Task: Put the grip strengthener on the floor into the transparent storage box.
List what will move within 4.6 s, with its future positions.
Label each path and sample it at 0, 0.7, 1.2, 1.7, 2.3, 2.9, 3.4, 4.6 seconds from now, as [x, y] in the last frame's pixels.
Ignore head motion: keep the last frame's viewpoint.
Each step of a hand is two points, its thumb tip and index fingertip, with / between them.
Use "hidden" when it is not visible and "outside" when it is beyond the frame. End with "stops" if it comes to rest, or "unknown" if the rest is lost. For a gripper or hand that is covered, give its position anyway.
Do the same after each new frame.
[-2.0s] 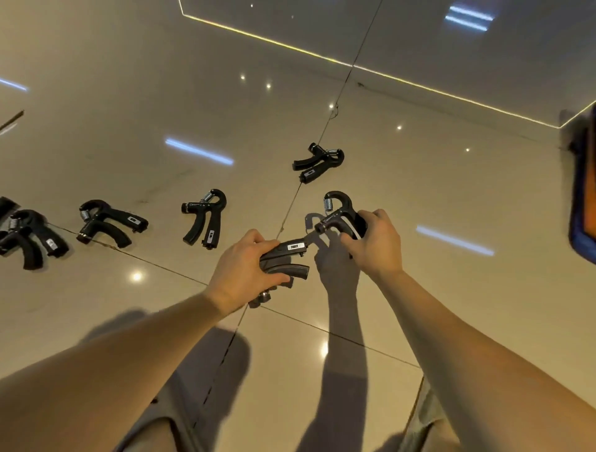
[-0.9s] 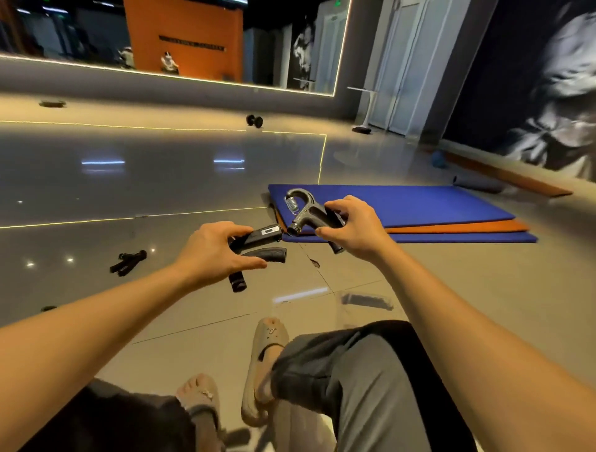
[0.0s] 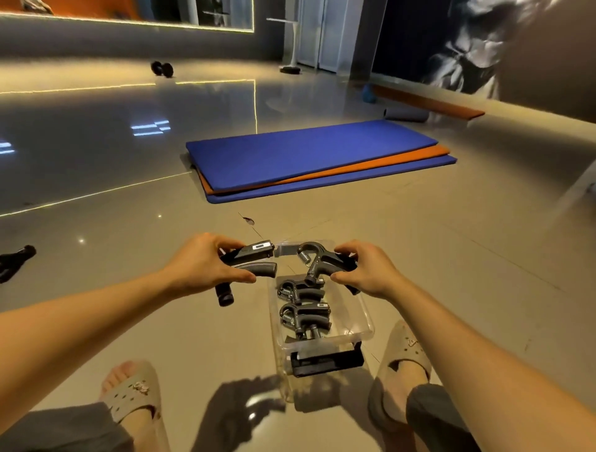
black grip strengthener: [326, 261] [298, 277] [298, 281] stops
black grip strengthener: [240, 264] [254, 245] [259, 246] [259, 244] [262, 238] [282, 230] [300, 273] [301, 312]
left hand: [256, 275]/[252, 248] [267, 249]/[260, 234] [271, 247]/[264, 238] [271, 247]/[267, 236] [275, 244]/[270, 231] [249, 226]/[252, 227] [278, 265]/[276, 260] [273, 289]/[263, 256]
right hand: [332, 276]/[335, 247] [307, 286]/[303, 269] [308, 286]/[301, 274] [296, 241]/[296, 237] [277, 246]/[274, 219] [299, 238]/[299, 215] [306, 281]/[304, 261] [307, 313]/[303, 295]

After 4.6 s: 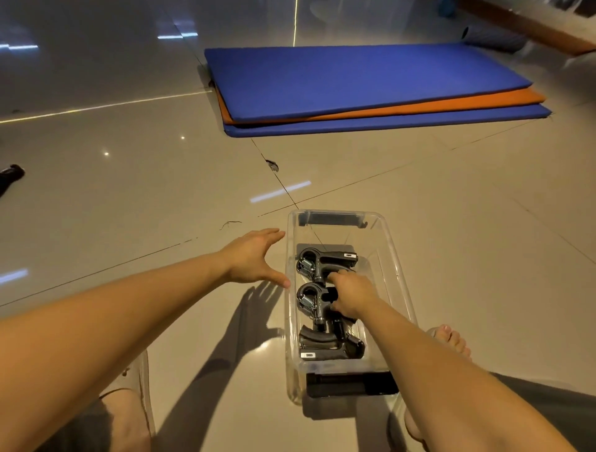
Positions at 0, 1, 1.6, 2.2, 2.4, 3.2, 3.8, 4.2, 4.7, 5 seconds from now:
black grip strengthener: [9, 178] [9, 178] [9, 178] outside [11, 186] outside outside outside [44, 70] [282, 130]
left hand: [293, 283]/[284, 228] outside outside outside outside outside outside outside outside [11, 353]/outside
right hand: [331, 304]/[329, 278] outside outside outside outside/[10, 172] outside outside outside [11, 145]/[21, 98] [310, 232]/[329, 167]

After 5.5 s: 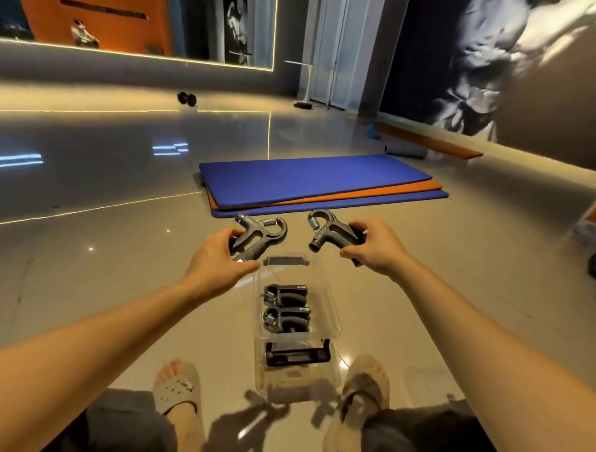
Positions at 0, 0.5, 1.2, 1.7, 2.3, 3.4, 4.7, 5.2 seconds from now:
black grip strengthener: [257, 237] [272, 277] [297, 325] [300, 335] [289, 340] [282, 341] stops
black grip strengthener: [333, 232] [328, 257] [326, 262] [320, 261] [314, 264] [284, 283] [285, 293] [285, 293]
left hand: [262, 264]/[249, 234] [267, 298]/[268, 273] [287, 329]/[295, 313] [291, 343]/[296, 328] [274, 341]/[278, 338] [259, 274]/[252, 263] [233, 252]/[227, 245] [10, 262]/outside
right hand: [340, 253]/[341, 235] [329, 274]/[338, 256] [328, 275]/[334, 262] [324, 273]/[329, 261] [317, 276]/[322, 264] [290, 287]/[291, 268] [264, 244]/[266, 234] [86, 248]/[87, 235]

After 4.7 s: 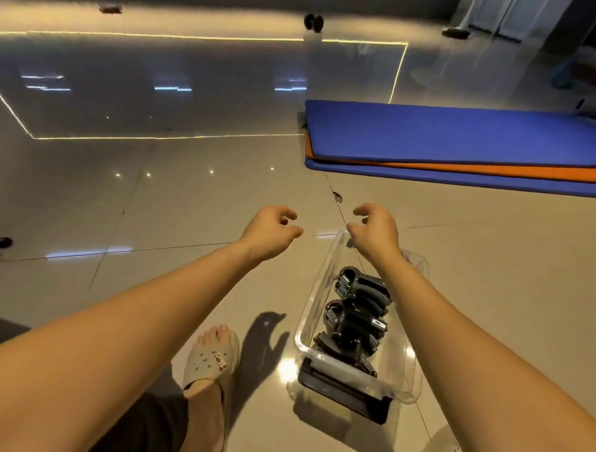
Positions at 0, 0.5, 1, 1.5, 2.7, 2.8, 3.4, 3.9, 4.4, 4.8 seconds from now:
black grip strengthener: hidden hidden hidden outside outside outside outside hidden outside [379, 383]
black grip strengthener: hidden hidden outside outside outside outside outside outside [175, 423] [566, 380]
left hand: [301, 227]/[297, 214] outside outside outside outside outside outside outside [59, 324]/[83, 371] [457, 296]/[385, 334]
right hand: [348, 224]/[354, 209] [49, 200]/[68, 178] outside outside outside outside outside outside [230, 383]/[240, 196] [475, 361]/[519, 228]

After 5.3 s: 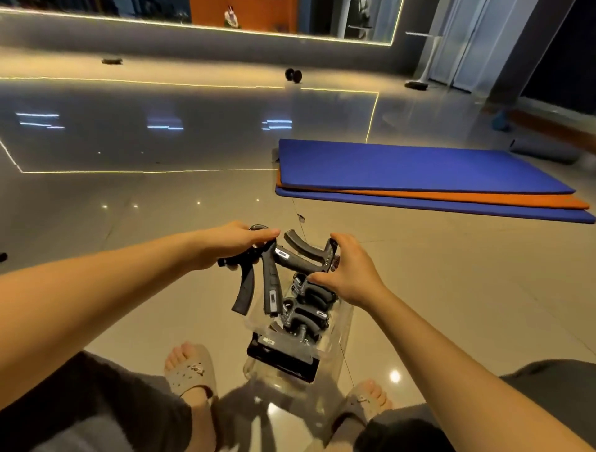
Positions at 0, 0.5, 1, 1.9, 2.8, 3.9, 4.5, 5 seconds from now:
black grip strengthener: [258, 267] [261, 257] [257, 259] [261, 260] [290, 245] [297, 312] [296, 310] [290, 311]
black grip strengthener: [308, 255] [298, 294] [283, 324] [283, 329] stops
left hand: [281, 228]/[267, 254] [280, 230]/[268, 249] [273, 235]/[264, 252] [277, 235]/[267, 254] [281, 230]/[283, 237] [257, 304]/[276, 264] [256, 304]/[274, 264] [245, 276]/[251, 234]
right hand: [306, 275]/[329, 232] [294, 312]/[310, 279] [285, 335]/[299, 305] [289, 344]/[299, 317] [283, 255]/[295, 235] [294, 315]/[300, 298] [299, 307]/[305, 291] [288, 257]/[291, 250]

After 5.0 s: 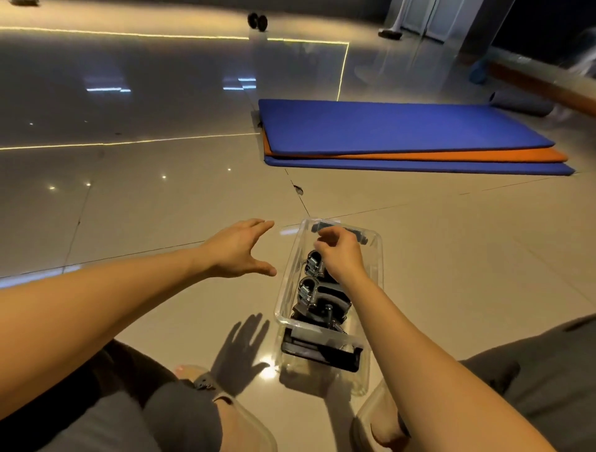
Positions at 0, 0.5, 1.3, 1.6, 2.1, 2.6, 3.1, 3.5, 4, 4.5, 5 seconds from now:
black grip strengthener: hidden hidden outside outside outside outside outside outside outside outside [201, 253]
left hand: [277, 271]/[272, 219] outside unknown
right hand: [318, 242]/[318, 233] [127, 264]/[127, 247] unknown

